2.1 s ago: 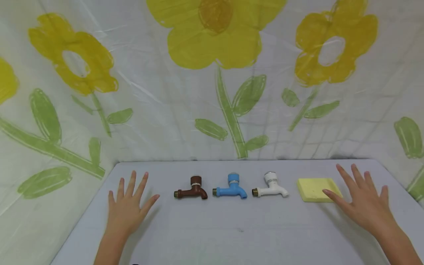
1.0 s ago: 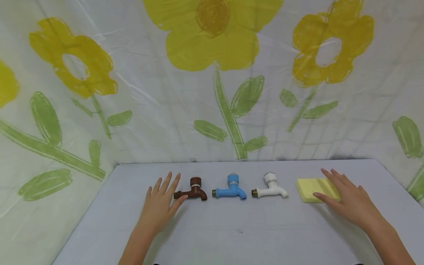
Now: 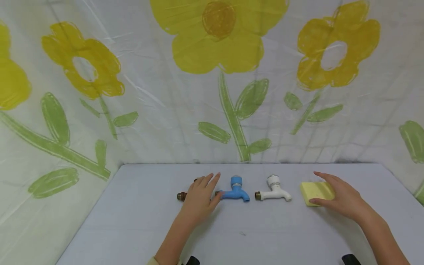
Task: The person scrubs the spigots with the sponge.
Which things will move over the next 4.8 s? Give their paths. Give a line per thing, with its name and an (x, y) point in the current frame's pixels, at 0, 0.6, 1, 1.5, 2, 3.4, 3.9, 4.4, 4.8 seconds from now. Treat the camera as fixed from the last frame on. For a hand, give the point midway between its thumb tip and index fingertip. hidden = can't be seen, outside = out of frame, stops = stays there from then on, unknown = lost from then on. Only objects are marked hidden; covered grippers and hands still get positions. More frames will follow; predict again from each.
white spigot: (275, 192) (275, 192) (275, 192) (275, 192) (275, 191) (277, 184) (276, 180) stops
yellow sponge: (317, 193) (317, 193) (317, 193) (317, 193) (317, 193) (313, 187) (311, 185) (306, 182) (301, 181)
left hand: (219, 184) (245, 184) (255, 188) (262, 191) (266, 195) (266, 187) (266, 184) (270, 184) (270, 183)
right hand: (311, 187) (311, 191) (312, 193) (312, 193) (312, 193) (309, 185) (307, 184) (301, 179) (297, 175)

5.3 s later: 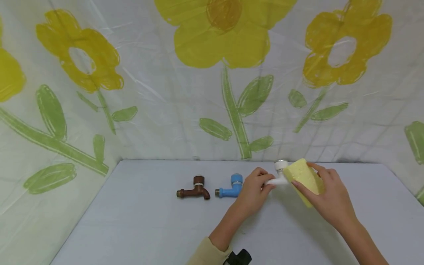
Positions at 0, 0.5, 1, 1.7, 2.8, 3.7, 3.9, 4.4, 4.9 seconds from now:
white spigot: (281, 178) (287, 181) (287, 182) (286, 187) (287, 186) (287, 184) (287, 183) (284, 181) (277, 177)
left hand: (273, 182) (279, 187) (279, 186) (282, 189) (283, 186) (282, 180) (281, 180) (277, 176) (274, 174)

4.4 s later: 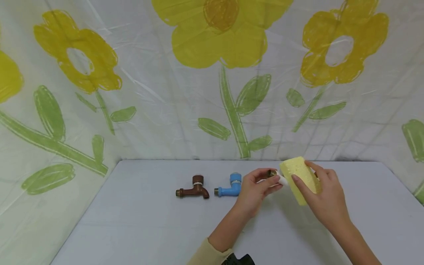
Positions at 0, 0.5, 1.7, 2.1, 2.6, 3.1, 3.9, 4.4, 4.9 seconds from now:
yellow sponge: (300, 177) (295, 181) stops
left hand: (275, 175) (273, 173) (283, 184) (281, 184) (279, 180) (279, 180) (280, 182) (280, 187) (278, 187)

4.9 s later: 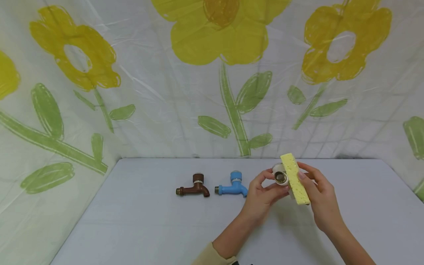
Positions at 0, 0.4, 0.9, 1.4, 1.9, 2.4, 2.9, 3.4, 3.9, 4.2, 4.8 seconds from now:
white spigot: (281, 177) (282, 179) (281, 181) (278, 179) (271, 176) (271, 175) (274, 179) (272, 178) (274, 182) (270, 180) (266, 179)
yellow sponge: (295, 179) (296, 180) (301, 177) (304, 176) (304, 176) (309, 173) (316, 170) (312, 172) (312, 173) (303, 176) (292, 180)
left hand: (279, 185) (280, 185) (282, 182) (282, 180) (278, 178) (262, 163) (265, 167) (262, 166) (266, 168) (262, 166) (260, 164)
right hand: (295, 168) (295, 170) (299, 167) (302, 167) (305, 165) (309, 164) (315, 163) (311, 166) (307, 167) (300, 170) (289, 176)

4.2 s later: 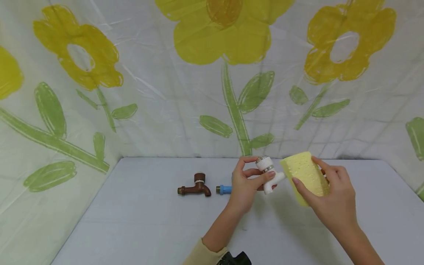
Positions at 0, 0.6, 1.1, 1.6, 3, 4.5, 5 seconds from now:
white spigot: (272, 180) (268, 179) (267, 176) (267, 174) (269, 175) (267, 164) (263, 164)
yellow sponge: (305, 176) (294, 181) (294, 180) (291, 182) (295, 181) (294, 182) (286, 187)
left hand: (264, 166) (262, 164) (259, 163) (258, 162) (262, 162) (255, 157) (262, 163)
right hand: (302, 170) (291, 176) (291, 176) (288, 178) (290, 175) (288, 179) (281, 183)

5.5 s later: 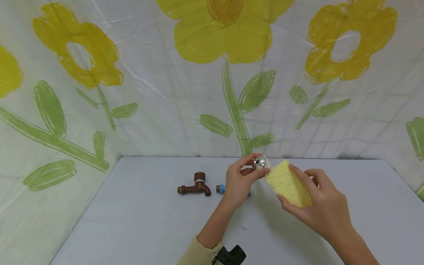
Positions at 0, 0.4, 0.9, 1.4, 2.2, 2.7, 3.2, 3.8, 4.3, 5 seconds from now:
white spigot: (264, 163) (264, 166) (279, 172) (279, 171) (263, 167) (262, 168) (255, 164) (255, 164) (255, 165) (259, 168)
yellow sponge: (289, 185) (293, 185) (303, 182) (297, 177) (286, 179) (284, 180) (285, 185) (283, 184) (283, 188) (287, 187)
left hand: (263, 162) (255, 158) (266, 162) (266, 164) (253, 164) (252, 165) (241, 162) (243, 163) (240, 163) (244, 166)
right hand: (283, 182) (287, 176) (306, 170) (301, 167) (285, 177) (283, 179) (279, 184) (276, 184) (276, 188) (279, 186)

